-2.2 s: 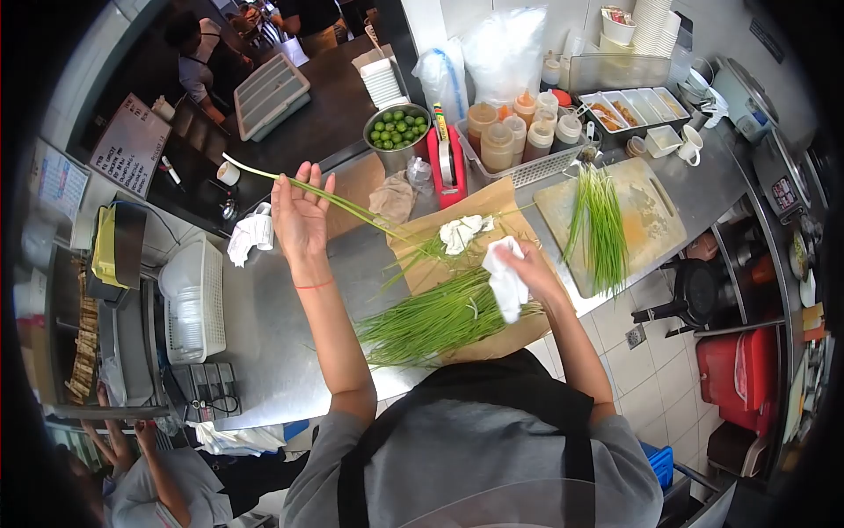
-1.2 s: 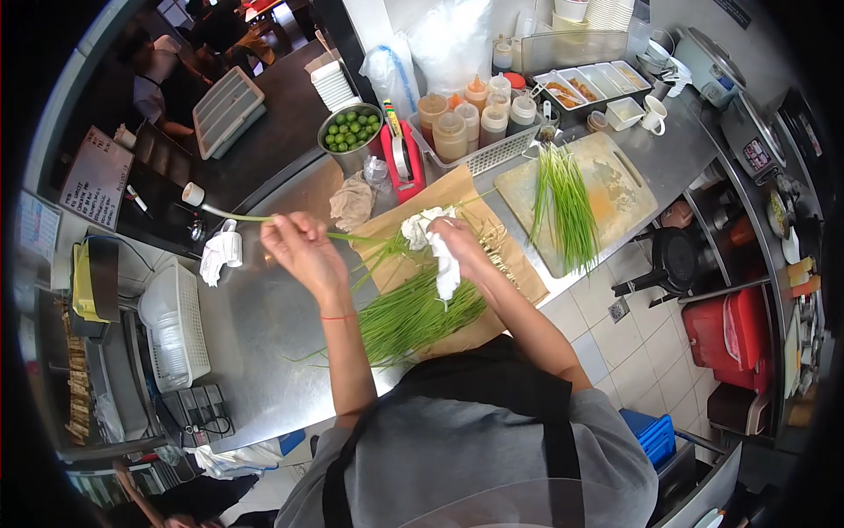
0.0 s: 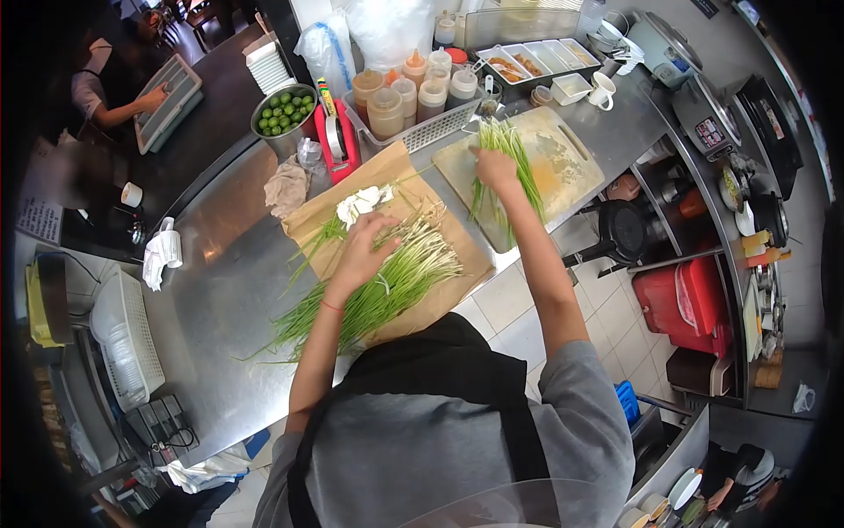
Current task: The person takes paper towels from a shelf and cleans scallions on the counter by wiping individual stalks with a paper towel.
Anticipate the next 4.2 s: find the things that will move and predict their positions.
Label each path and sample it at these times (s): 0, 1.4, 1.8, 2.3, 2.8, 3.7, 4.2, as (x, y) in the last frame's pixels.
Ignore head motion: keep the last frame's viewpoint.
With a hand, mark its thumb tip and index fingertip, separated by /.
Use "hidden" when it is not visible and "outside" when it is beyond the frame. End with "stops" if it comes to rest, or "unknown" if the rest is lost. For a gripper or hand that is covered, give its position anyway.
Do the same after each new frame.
white paper towel: hidden (429, 251) (436, 267) (401, 253) (403, 242) (412, 213) (414, 212)
single scallion stalk: hidden (379, 248) (371, 245) (370, 237) (370, 248) (371, 237) (358, 229)
left hand: (393, 240)/(393, 222) (379, 236)/(383, 236) (370, 235)/(376, 240) (370, 235)/(375, 230) (378, 241)/(378, 239) (371, 241)/(370, 241) (355, 234)/(356, 235)
right hand: (487, 162)/(479, 150) (410, 225)/(407, 223) (414, 245)/(416, 240) (403, 228)/(403, 224) (389, 223)/(387, 223) (397, 198)/(393, 196) (405, 189)/(402, 192)

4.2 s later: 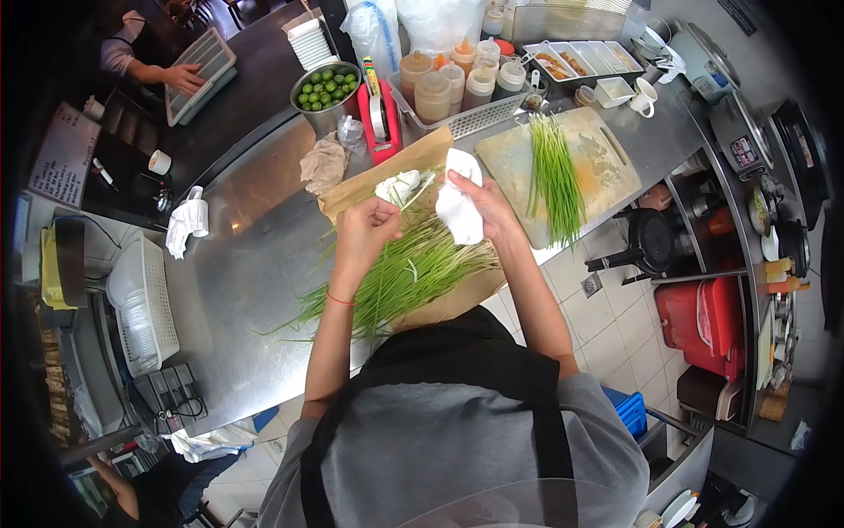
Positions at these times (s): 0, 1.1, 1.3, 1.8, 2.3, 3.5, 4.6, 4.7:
white paper towel: (459, 199) (462, 205) (454, 200) (450, 221) (420, 205) (465, 230) (422, 208) (446, 217)
single scallion stalk: (401, 211) (396, 213) (394, 212) (373, 202) (391, 189) (315, 144) (293, 146) (294, 148)
left hand: (398, 216)/(398, 216) (392, 219)/(392, 219) (388, 216)/(389, 216) (366, 161)/(368, 161) (389, 163)/(390, 162) (272, 125)/(279, 126) (270, 139)/(275, 139) (264, 140)/(268, 142)
right hand: (451, 175)/(447, 178) (440, 186)/(437, 175) (439, 176)/(440, 166) (429, 188)/(430, 181) (407, 166)/(404, 179) (436, 209)/(445, 208) (406, 179)/(410, 181) (420, 188)/(427, 184)

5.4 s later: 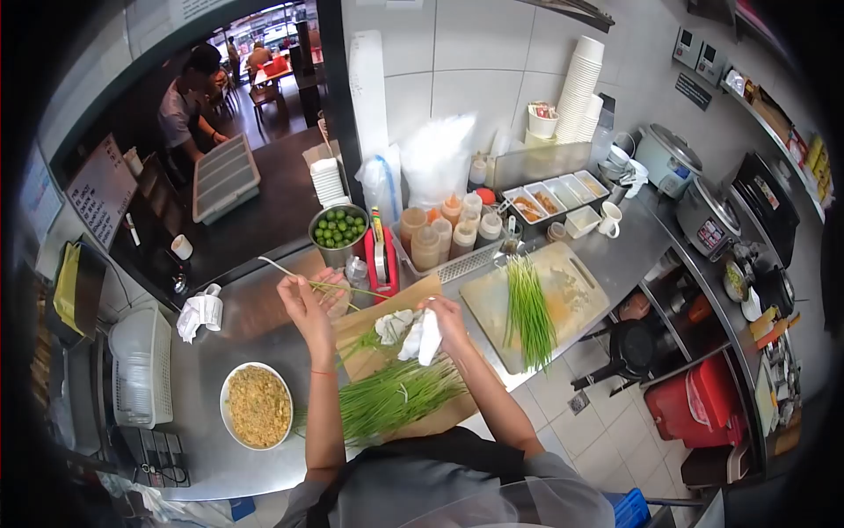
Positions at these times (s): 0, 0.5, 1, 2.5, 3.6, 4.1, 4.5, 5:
white paper towel: (422, 337) (440, 338) (488, 377) (525, 339) (477, 362) (489, 351) (506, 356) (469, 364)
single scallion stalk: (330, 286) (378, 303) (449, 335) (516, 310) hidden hidden hidden hidden
white bowl of fried rice: (257, 405) (257, 405) (257, 405) (231, 387) stops
left hand: (301, 277)/(304, 275) (368, 298)/(370, 298) (426, 307)/(411, 292) (276, 390)/(273, 387) (403, 392)/(404, 383) (407, 397)/(404, 393) stops
right hand: (423, 304)/(416, 307) (419, 312)/(425, 306) (459, 350)/(471, 338) (519, 308)/(529, 293) (476, 337)/(471, 323) (517, 322)/(507, 314) (514, 328)/(499, 317) (491, 343)/(480, 336)

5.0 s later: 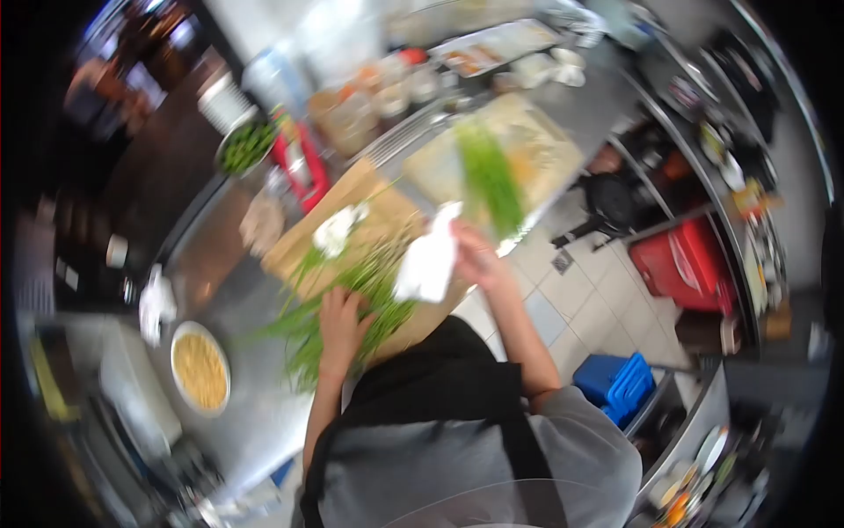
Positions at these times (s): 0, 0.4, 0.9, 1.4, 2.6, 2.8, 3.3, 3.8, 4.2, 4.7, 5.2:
white paper towel: (429, 260) (409, 302) (425, 310) (455, 277) (468, 257) (465, 254) (427, 293) (415, 290) (422, 293) (452, 307) (444, 298)
single scallion stalk: hidden hidden hidden hidden hidden hidden (380, 256) (385, 264) (388, 268) (411, 273) (410, 264)
left hand: (370, 315)/(363, 310) (369, 319)/(363, 315) outside outside (396, 289)/(395, 285) (397, 288)/(396, 286) (376, 246)/(379, 236) (382, 270)/(377, 249) (377, 274)/(372, 252) (333, 237)/(333, 232) (355, 249)/(354, 242)
right hand: (450, 228)/(434, 222) (402, 264)/(386, 263) (413, 267)/(396, 265) (455, 232)/(439, 226) (482, 217)/(466, 219) (473, 218)/(458, 218) (402, 262)/(400, 257) (388, 263)/(389, 258) (391, 271)/(391, 266) (416, 280)/(418, 278) (414, 270)/(413, 266)

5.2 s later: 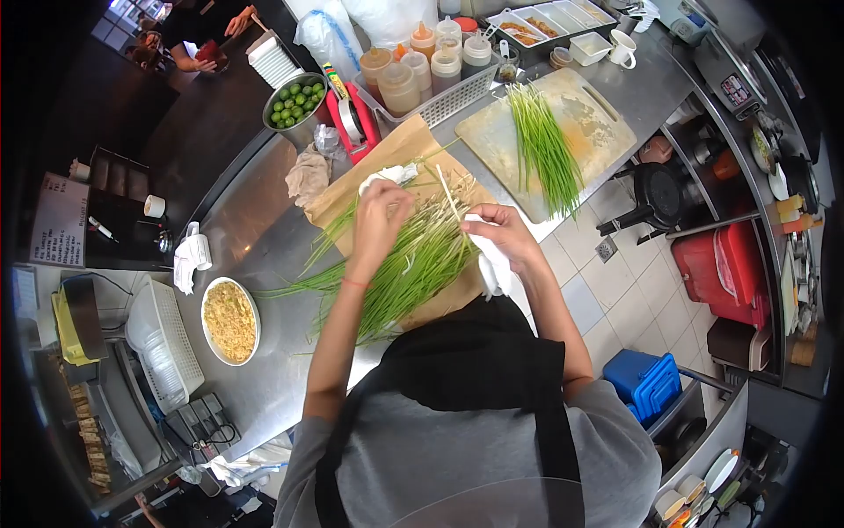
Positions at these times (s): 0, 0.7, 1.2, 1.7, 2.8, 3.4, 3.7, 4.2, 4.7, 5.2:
white paper towel: (492, 260) (445, 240) (429, 227) (420, 223) (410, 223) (411, 235) (413, 215) (422, 181) (410, 210) (399, 208)
single scallion stalk: (460, 222) (417, 224) (394, 213) (383, 208) (389, 225) (385, 226) (385, 225) (362, 242) (381, 197) (387, 182)
left hand: (404, 203)/(404, 196) (411, 217)/(411, 212) (390, 215)/(397, 213) (383, 212)/(385, 209) (390, 228)/(394, 227) (386, 224)/(391, 225) (383, 230)/(387, 232) (360, 244)/(366, 245) (377, 197)/(381, 194) (363, 192)/(363, 185)
right hand: (463, 228)/(463, 225) (415, 207)/(414, 205) (422, 180)/(407, 182) (418, 194)/(401, 199) (402, 186)/(396, 186) (397, 200)/(391, 203) (400, 177)/(396, 181) (404, 165)/(401, 150) (390, 185)/(383, 171) (382, 185)/(383, 182)

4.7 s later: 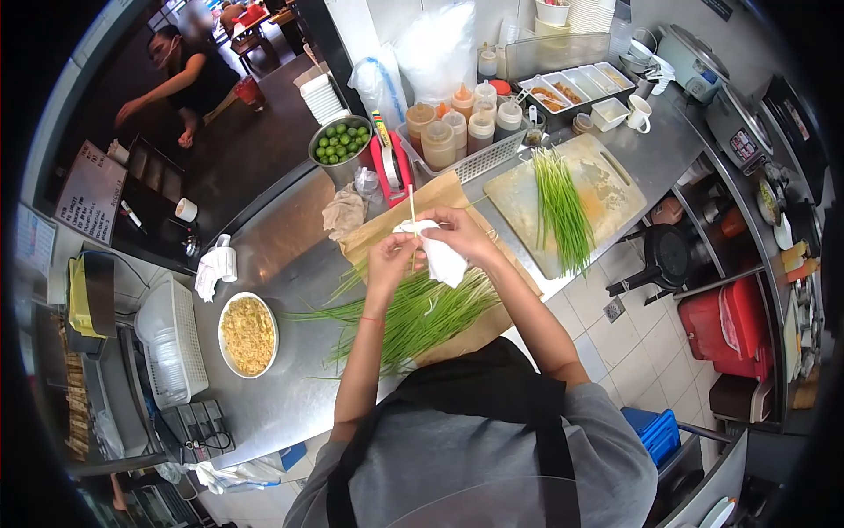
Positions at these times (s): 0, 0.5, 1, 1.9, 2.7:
white paper towel: (440, 256) (433, 254) (429, 275) (500, 298) (617, 335)
single scallion stalk: (417, 242) (424, 229) (400, 222) (304, 194) (543, 194)
left hand: (414, 241)/(417, 239) (402, 235)/(402, 229) (365, 189)/(375, 191) (264, 180)/(277, 172) (547, 167)/(535, 164)
right hand: (426, 232)/(421, 219) (421, 231)/(421, 229) (415, 247)/(414, 243) (494, 274)/(494, 272) (633, 317)/(630, 315)

